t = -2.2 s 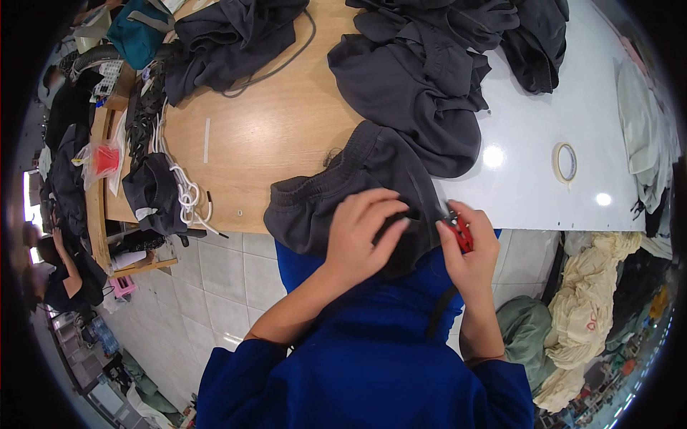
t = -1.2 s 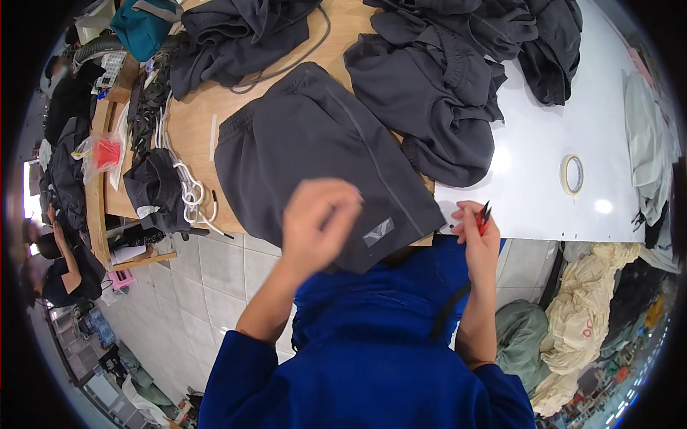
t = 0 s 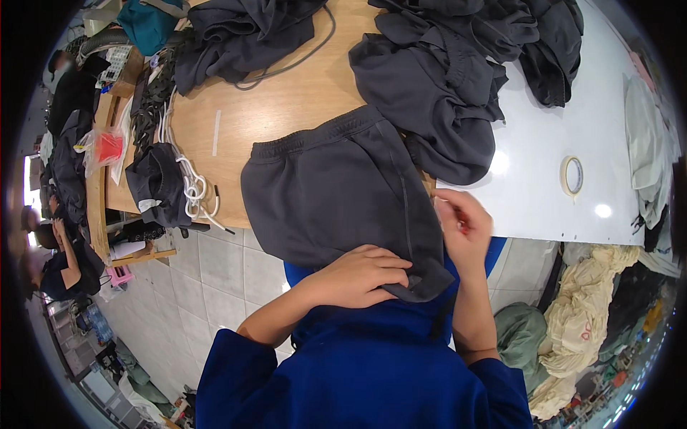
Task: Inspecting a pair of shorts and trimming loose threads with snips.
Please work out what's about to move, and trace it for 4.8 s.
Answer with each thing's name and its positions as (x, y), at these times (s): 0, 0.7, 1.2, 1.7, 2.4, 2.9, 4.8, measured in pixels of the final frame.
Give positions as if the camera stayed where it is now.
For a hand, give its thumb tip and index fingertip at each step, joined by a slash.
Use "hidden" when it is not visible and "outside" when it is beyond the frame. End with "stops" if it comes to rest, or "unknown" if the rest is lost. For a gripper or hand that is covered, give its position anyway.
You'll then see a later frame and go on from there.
dark gray shorts: (341, 202) (342, 197) (341, 190) (333, 185) (336, 185) stops
red thread snips: (462, 222) (499, 207) (459, 196) (390, 221) (392, 234) (391, 231) (424, 232)
left hand: (390, 298)/(400, 286) (377, 254)/(381, 246) (295, 163)/(328, 155) (336, 187)/(377, 184) (348, 192)/(390, 188) (347, 191)/(390, 188) (358, 195)/(398, 191)
right hand: (443, 204)/(441, 192) (483, 193)/(483, 187) (455, 206)/(455, 179) (387, 233)/(387, 200) (398, 240)/(399, 219) (393, 235)/(394, 218) (393, 228)/(406, 206)

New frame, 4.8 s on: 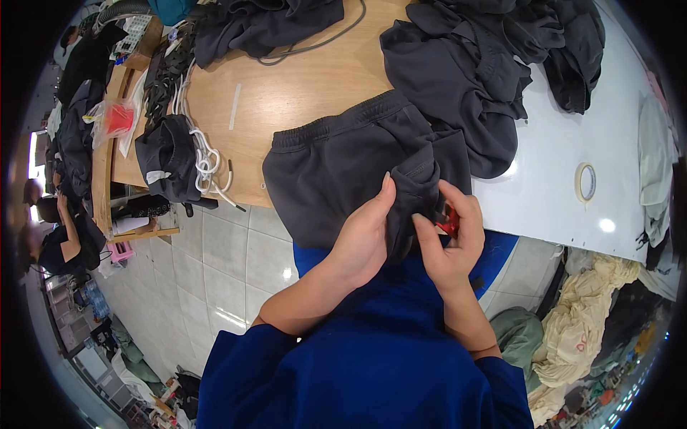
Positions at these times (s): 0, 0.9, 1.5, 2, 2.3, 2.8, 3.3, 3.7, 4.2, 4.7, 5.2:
dark gray shorts: (363, 169) (372, 168) (378, 163) (377, 163) (376, 164) (377, 158) stops
red thread snips: (448, 220) (454, 222) (469, 260) (465, 244) (460, 260) (460, 238) (445, 230) (438, 227) (448, 231) (450, 230) (439, 226)
left hand: (383, 177)/(423, 177) (397, 214)/(404, 190) (382, 193)/(377, 192) (403, 220)/(386, 174) (406, 223)/(393, 182) (397, 213)/(377, 165) (401, 219)/(382, 164) (403, 222)/(387, 167) (401, 223)/(385, 167) (400, 216)/(385, 165) unknown
right hand: (415, 214)/(432, 191) (432, 208)/(428, 211) (447, 231)/(453, 227) (429, 230)/(454, 195) (427, 229)/(440, 220) (438, 243)/(454, 219) (435, 230)/(447, 205) (433, 229)/(444, 206) (436, 234)/(448, 214) (433, 230)/(448, 206) (430, 230)/(443, 208)

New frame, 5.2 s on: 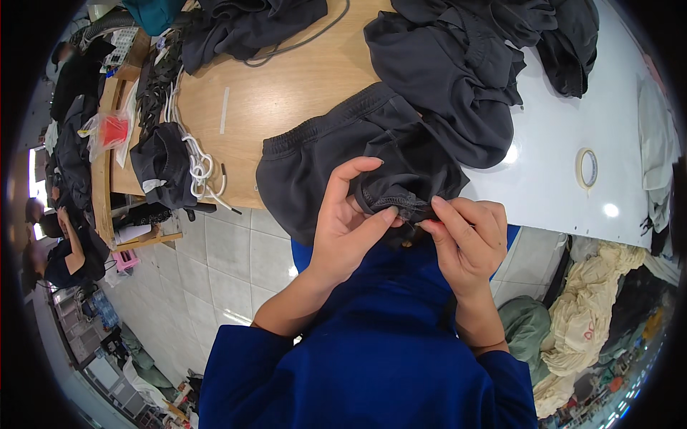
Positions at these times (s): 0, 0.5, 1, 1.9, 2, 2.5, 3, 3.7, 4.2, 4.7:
red thread snips: (433, 221) (450, 229) (458, 256) (449, 230) stops
right hand: (423, 225)/(435, 201) (427, 232)/(447, 206) (425, 227)/(436, 210) (439, 237)/(450, 206) (438, 238)/(447, 206) (439, 233)/(445, 208) (437, 236)/(447, 203) unknown

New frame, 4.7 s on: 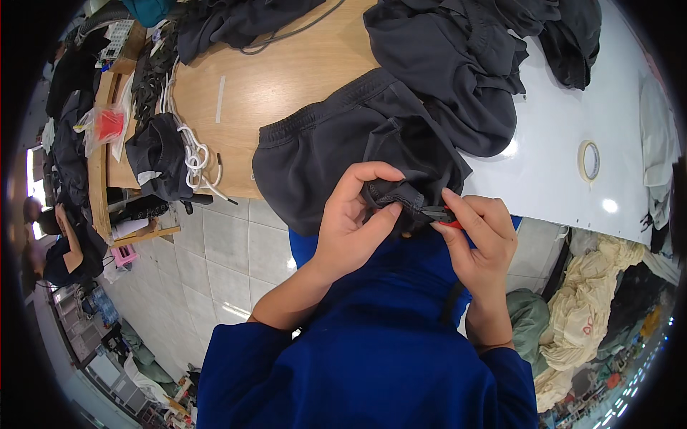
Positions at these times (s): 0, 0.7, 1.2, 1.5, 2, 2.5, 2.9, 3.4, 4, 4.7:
red thread snips: (447, 220) (449, 216) (503, 210) (449, 212) (445, 213) (445, 213) (440, 212) (485, 204) hidden hidden
right hand: (437, 225)/(447, 194) (441, 220)/(450, 190) (505, 210)/(489, 175) (445, 217)/(452, 187) (443, 218)/(449, 188) (439, 218)/(446, 184) (437, 217)/(442, 185) (465, 204)/(479, 170) (431, 216)/(431, 194) (433, 226)/(433, 213)

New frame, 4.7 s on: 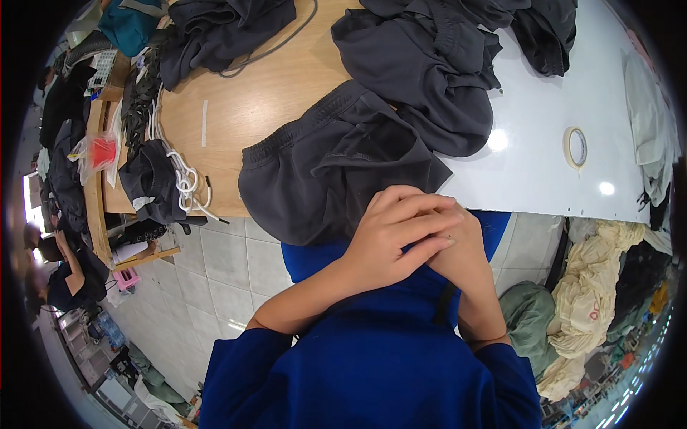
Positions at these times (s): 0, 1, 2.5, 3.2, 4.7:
dark gray shorts: (338, 164) (338, 164) (287, 154) (377, 138) (301, 162)
red thread snips: hidden hidden (458, 211) (455, 193) (424, 222)
left hand: (439, 243)/(455, 219) (454, 232)/(469, 212) (213, 156)/(228, 138) (379, 249)/(366, 222) (242, 137)/(245, 127)
right hand: (416, 230)/(414, 217) (444, 214)/(440, 192) (432, 206)/(452, 164) (454, 170)/(435, 154) (402, 208)/(395, 197)

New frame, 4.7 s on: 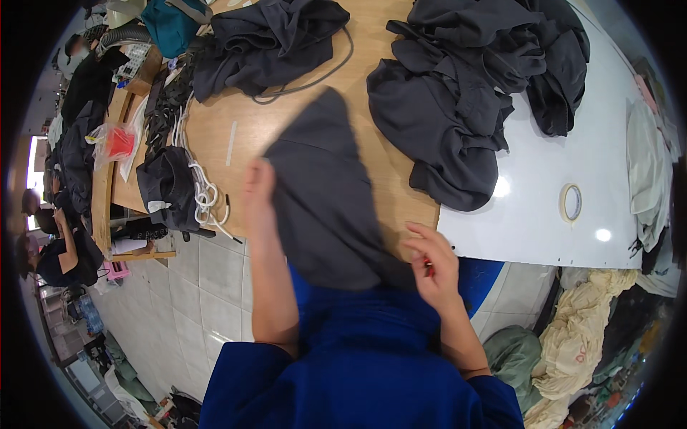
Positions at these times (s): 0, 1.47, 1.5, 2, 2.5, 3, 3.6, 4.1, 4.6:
dark gray shorts: (324, 198) (325, 170) (325, 170) (331, 187) (350, 220) (360, 223) (360, 225) (329, 211) (306, 192)
red thread snips: (428, 266) (459, 253) (457, 250) (429, 253) (415, 217) (398, 201) (396, 200) (446, 207) (390, 235)
left hand: (274, 166)/(276, 156) (284, 206)/(284, 190) (305, 221)/(302, 199) (340, 224)/(335, 208) (363, 187)/(354, 185) (370, 197)/(363, 193) (365, 199)/(358, 194) (306, 167)/(299, 157) (348, 181)/(352, 200)
right hand: (410, 252)/(406, 242) (448, 241)/(440, 234) (446, 238)/(438, 232) (412, 251)/(411, 249) (409, 217)/(410, 197) (402, 204)/(400, 188) (399, 204)/(398, 190) (433, 205)/(437, 185) (380, 236)/(388, 213)

